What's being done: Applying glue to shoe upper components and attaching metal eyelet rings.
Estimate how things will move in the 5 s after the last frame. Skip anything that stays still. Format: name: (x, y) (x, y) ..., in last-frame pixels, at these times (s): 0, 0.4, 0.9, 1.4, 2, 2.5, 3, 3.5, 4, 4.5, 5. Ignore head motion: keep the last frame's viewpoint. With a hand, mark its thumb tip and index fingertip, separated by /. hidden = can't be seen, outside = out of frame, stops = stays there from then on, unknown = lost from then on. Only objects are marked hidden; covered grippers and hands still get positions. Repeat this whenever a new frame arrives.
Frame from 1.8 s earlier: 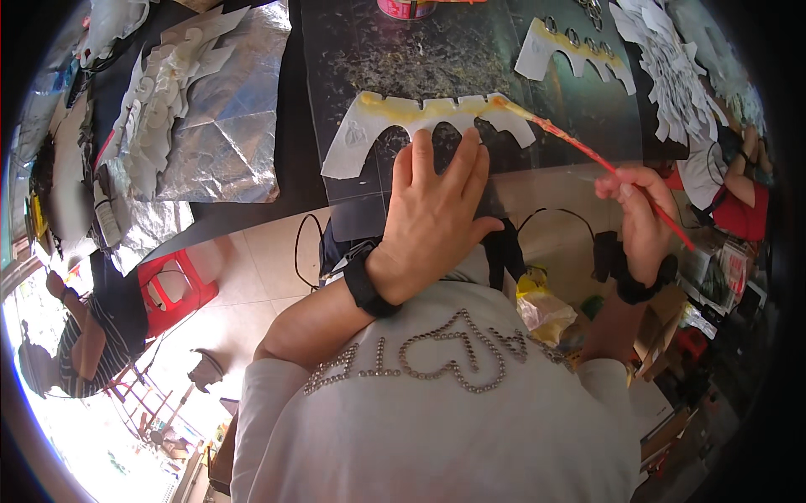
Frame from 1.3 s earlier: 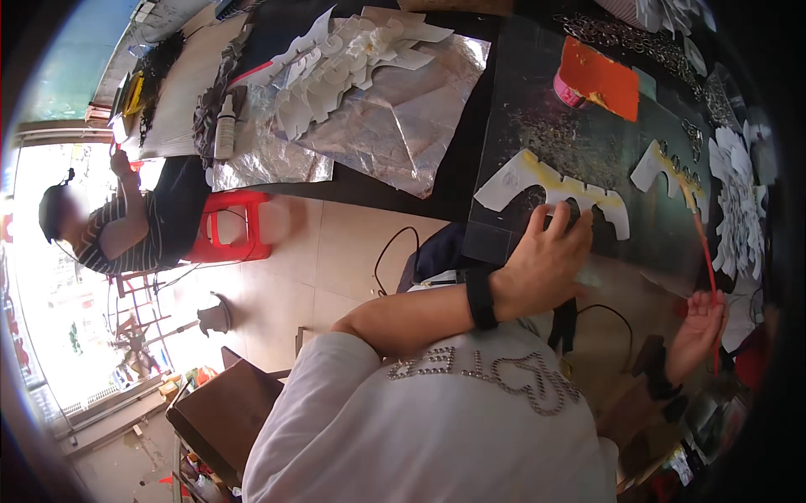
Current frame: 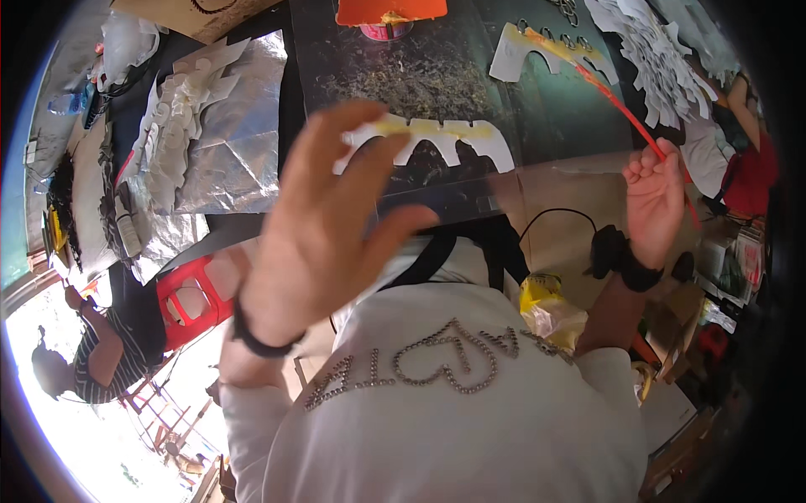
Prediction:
red-handled glue brush: (632, 119) (612, 114) (590, 79) outside (581, 12) (545, 13) (638, 92) (600, 161) (595, 170) (600, 171) (591, 161)
orange rectangular card: (392, 8) (392, 8) outside outside outside outside outside (378, 21) hidden hidden hidden
left hand: (414, 213)/(410, 139) (384, 79)/(377, 9) outside outside outside outside (415, 21)/outside (466, 233)/(477, 185) (489, 245)/(498, 183) stops
right hand: (678, 167)/(662, 144) (671, 148)/(649, 131) (644, 105)/(624, 89) outside (589, 3)/(572, 3) (601, 26)/(580, 24) (675, 122)/(666, 116) (652, 169)/(630, 165) (630, 175)/(611, 172) (643, 175)/(625, 175) (651, 173)/(627, 168)

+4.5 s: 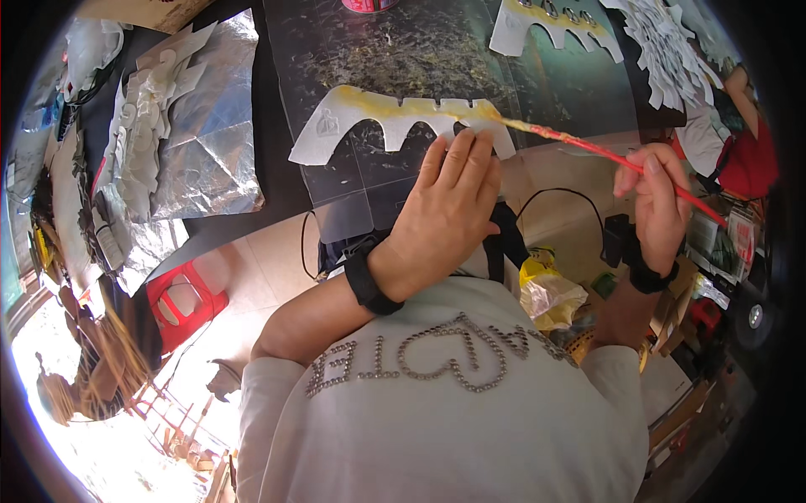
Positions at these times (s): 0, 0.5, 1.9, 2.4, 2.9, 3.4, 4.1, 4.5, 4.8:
red-handled glue brush: (604, 152) (595, 141) (587, 146) (611, 117) (560, 125) (535, 141) (551, 134) (551, 137) (575, 157)
left hand: (485, 230)/(495, 166) (480, 229)/(493, 166) (482, 228)/(493, 167) (492, 225)/(505, 160) (435, 222)/(423, 155) (431, 229)/(422, 164) (441, 223)/(425, 150) (456, 216)/(438, 140) (458, 218)/(444, 143)
right hand: (651, 158)/(631, 156) (658, 156)/(634, 150) (630, 145)/(606, 145) (667, 148)/(652, 143) (630, 138)/(603, 129) (579, 145)/(559, 139) (591, 137)/(568, 135) (586, 137)/(565, 135) (603, 152)/(582, 151)

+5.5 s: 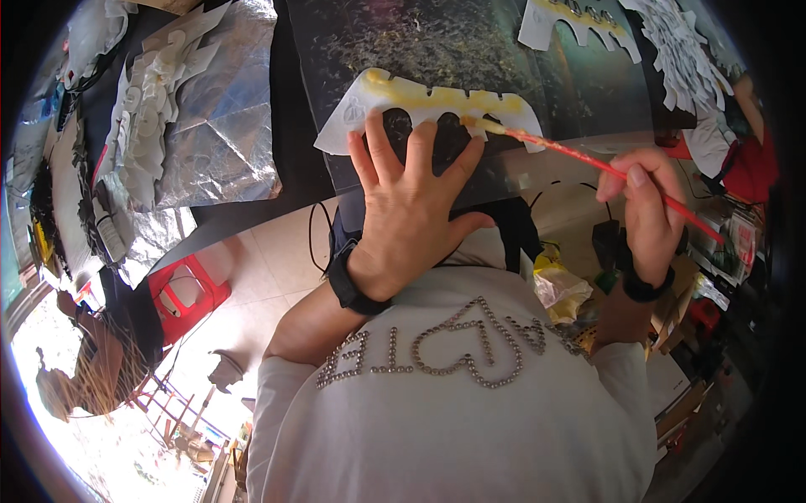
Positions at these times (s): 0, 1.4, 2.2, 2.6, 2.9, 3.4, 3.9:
red-handled glue brush: (597, 165) (657, 147) (600, 121) (557, 122) (543, 119) (557, 86) (531, 98)
left hand: (478, 220)/(482, 147) (471, 221)/(480, 149) (469, 221)/(481, 150) (471, 221)/(481, 150) (474, 222)/(482, 151) (466, 221)/(472, 138) (460, 213)/(437, 135)
right hand: (633, 169)/(616, 165) (673, 191)/(670, 173) (647, 154)/(632, 130) (587, 130)/(566, 116) (582, 132)/(560, 116) (616, 110)/(590, 87) (567, 99)/(544, 90)

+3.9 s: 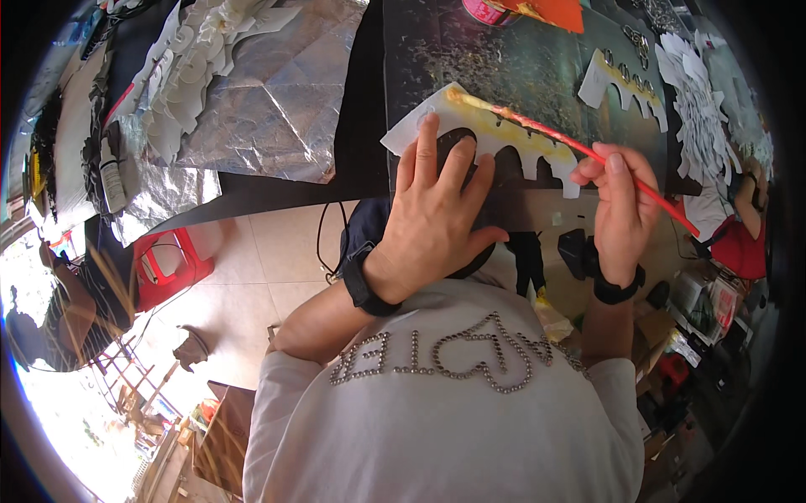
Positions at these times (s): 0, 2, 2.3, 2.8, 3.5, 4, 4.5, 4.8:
red-handled glue brush: (584, 150) (574, 128) (576, 142) (577, 139) (573, 107) (595, 116) (588, 143) (580, 155)
right hand: (614, 158)/(596, 146) (627, 144)/(601, 139) (623, 149)/(595, 143) (626, 130)/(586, 137) (646, 122)/(603, 121) (663, 142)/(629, 135) (624, 175)/(610, 156) (612, 178)/(601, 158)

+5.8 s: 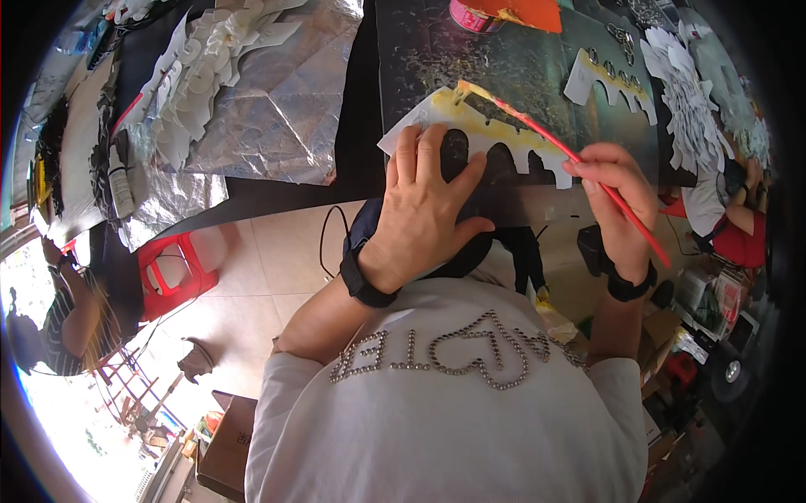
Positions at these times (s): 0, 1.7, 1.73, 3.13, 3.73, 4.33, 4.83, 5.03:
red-handled glue brush: (574, 157) (655, 161) (657, 160) (660, 85) (615, 33) outside (628, 18) (677, 58)
orange rectangular card: (515, 10) (515, 10) (515, 10) hidden hidden hidden outside outside
left hand: (479, 226)/(486, 162) (495, 236)/(489, 164) (497, 237)/(490, 165) outside outside outside outside outside
right hand: (588, 177)/(580, 167) (656, 205)/(654, 198) (661, 203)/(659, 196) (641, 77)/(624, 62) outside outside (597, 4)/outside (674, 52)/(642, 30)

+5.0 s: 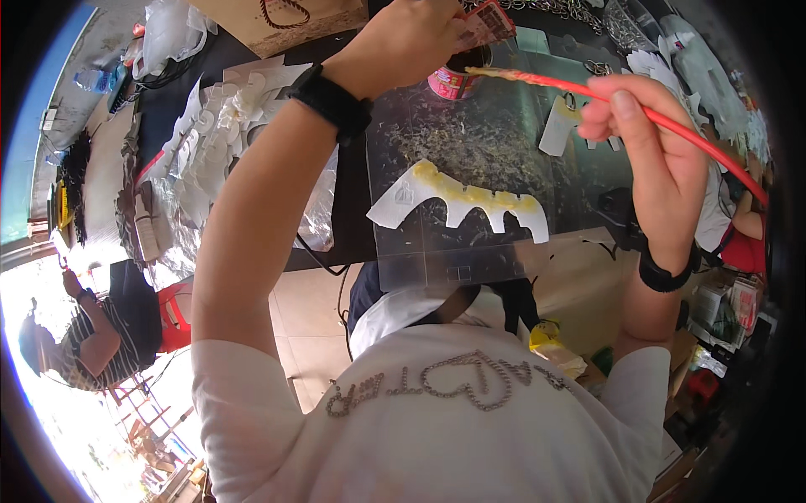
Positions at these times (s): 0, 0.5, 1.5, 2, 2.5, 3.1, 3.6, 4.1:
red-handled glue brush: (625, 103) (615, 86) (581, 197) (572, 213) (563, 201) (580, 179) (565, 187) (613, 202)
left hand: (456, 26)/(454, 17) (468, 38)/(463, 25) (466, 294)/(474, 239) (466, 286)/(469, 229) unknown
right hand: (620, 98)/(589, 82) (660, 89)/(635, 80) (630, 205)/(608, 196) (593, 208)/(576, 205) (576, 197)/(559, 193) (634, 176)/(608, 173) (612, 177)/(592, 182) (659, 208)/(641, 207)

